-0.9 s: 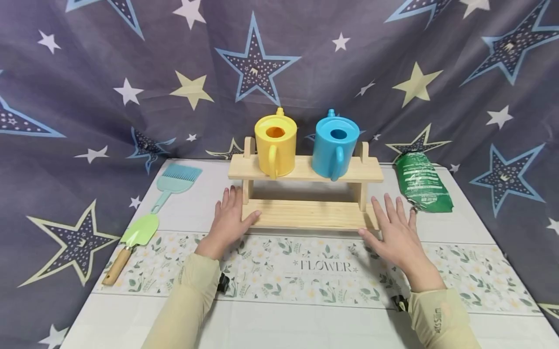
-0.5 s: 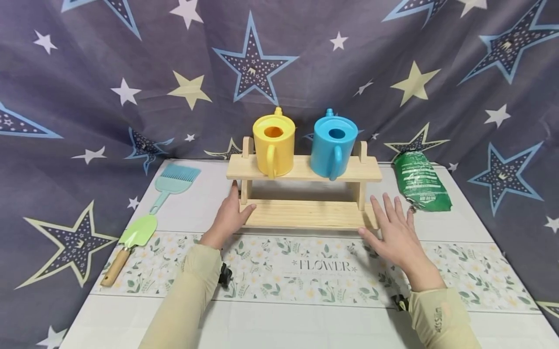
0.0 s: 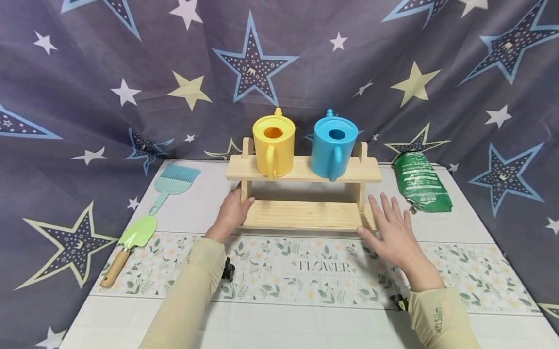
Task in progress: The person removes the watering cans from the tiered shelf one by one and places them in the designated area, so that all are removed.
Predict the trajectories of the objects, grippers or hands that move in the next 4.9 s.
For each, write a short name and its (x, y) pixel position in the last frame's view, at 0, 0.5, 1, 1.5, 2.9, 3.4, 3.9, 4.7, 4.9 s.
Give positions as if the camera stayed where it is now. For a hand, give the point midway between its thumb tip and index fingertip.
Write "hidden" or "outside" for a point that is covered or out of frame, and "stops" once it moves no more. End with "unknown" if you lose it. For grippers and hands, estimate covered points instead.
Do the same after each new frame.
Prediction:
blue watering can: (333, 146) (333, 146) (333, 146) (333, 146) (333, 146) (333, 147) (333, 147) (344, 151) (353, 151)
right hand: (358, 211) (354, 202) (351, 189) (347, 177) (327, 169) (326, 169) (327, 168) (342, 171) (351, 173)

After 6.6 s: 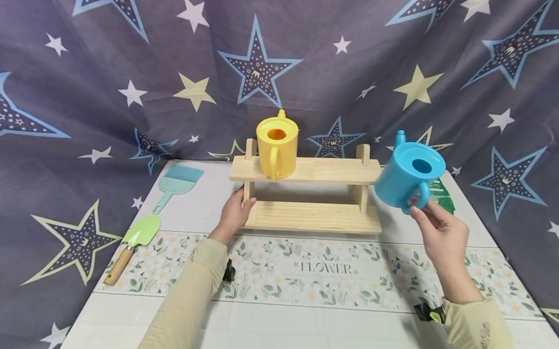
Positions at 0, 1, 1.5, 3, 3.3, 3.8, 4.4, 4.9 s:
blue watering can: (408, 176) (421, 196) (414, 207) (406, 217) (408, 221) stops
right hand: (408, 200) (423, 219) (418, 228) (409, 236) (409, 243) (408, 246) (409, 243) (421, 235)

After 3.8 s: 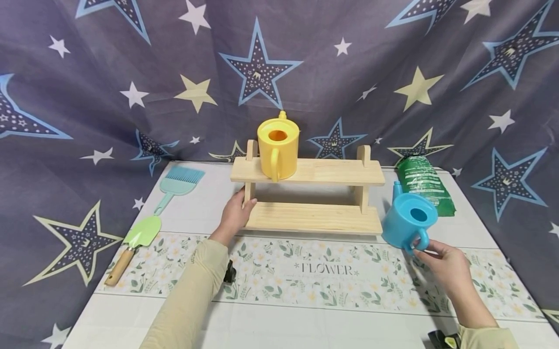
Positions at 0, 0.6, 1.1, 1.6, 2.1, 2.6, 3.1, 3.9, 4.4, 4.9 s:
right hand: (409, 247) (409, 244) (422, 236) (430, 222) (407, 213) (381, 205) (359, 196) (331, 184) (318, 181) (306, 178)

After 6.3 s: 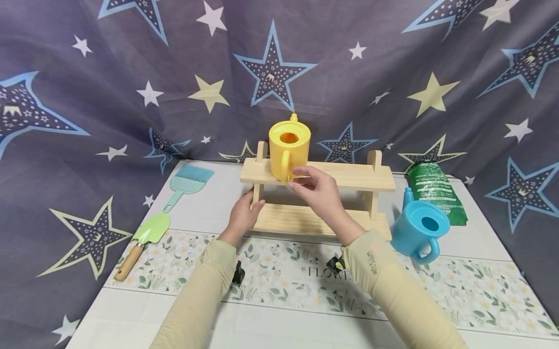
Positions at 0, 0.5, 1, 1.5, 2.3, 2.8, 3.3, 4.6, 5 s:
yellow watering can: (289, 150) (289, 150) (289, 150) (289, 151) (286, 152) (286, 154) (293, 155) (334, 157) (351, 159)
right hand: (285, 178) (279, 178) (276, 176) (275, 175) (283, 175) (288, 176) (295, 176) (340, 181) (355, 183)

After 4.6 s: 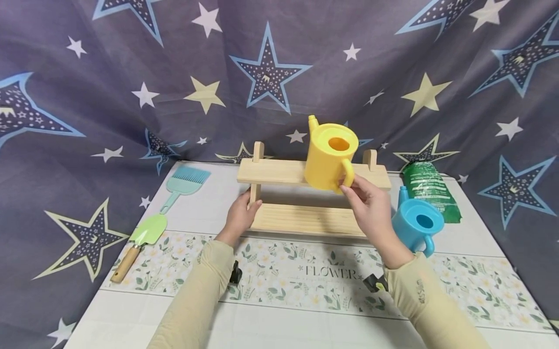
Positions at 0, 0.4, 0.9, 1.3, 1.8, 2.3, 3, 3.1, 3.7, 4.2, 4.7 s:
yellow watering can: (330, 157) (346, 159) (369, 162) (386, 163) (407, 165) (424, 169) (452, 179) (458, 181) (486, 190) (494, 198) (487, 208)
right hand: (336, 180) (351, 182) (373, 186) (390, 187) (413, 189) (430, 193) (457, 204) (462, 205) (492, 214) (499, 221) (495, 231)

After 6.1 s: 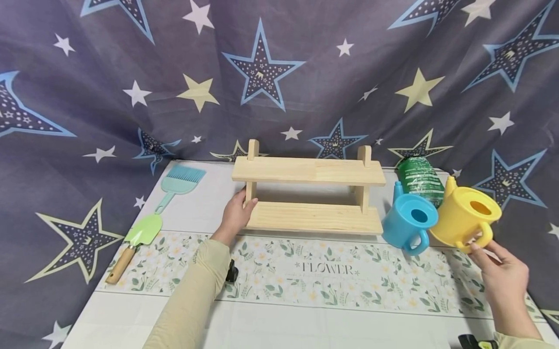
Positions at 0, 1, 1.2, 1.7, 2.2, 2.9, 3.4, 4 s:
yellow watering can: (465, 217) (457, 223) stops
right hand: (467, 240) (460, 245) (460, 246) (459, 251) stops

